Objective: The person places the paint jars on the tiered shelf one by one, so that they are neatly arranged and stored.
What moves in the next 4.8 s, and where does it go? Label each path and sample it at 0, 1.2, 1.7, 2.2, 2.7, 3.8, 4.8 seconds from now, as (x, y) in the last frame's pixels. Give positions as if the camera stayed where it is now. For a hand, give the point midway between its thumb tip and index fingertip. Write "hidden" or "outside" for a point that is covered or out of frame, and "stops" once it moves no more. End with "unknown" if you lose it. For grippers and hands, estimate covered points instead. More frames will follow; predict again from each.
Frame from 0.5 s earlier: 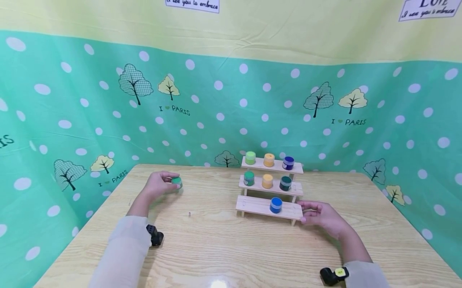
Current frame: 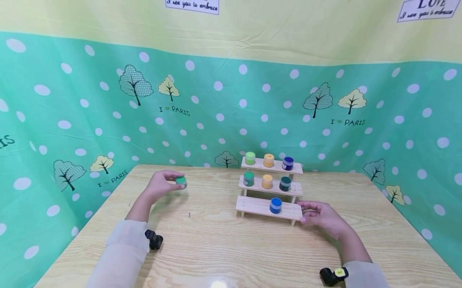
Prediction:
green paint jar: (181, 182) (202, 184) (212, 187) (224, 191) (236, 196) (254, 201) (256, 203)
left hand: (180, 182) (200, 184) (211, 188) (224, 193) (237, 198) (254, 203) (256, 205)

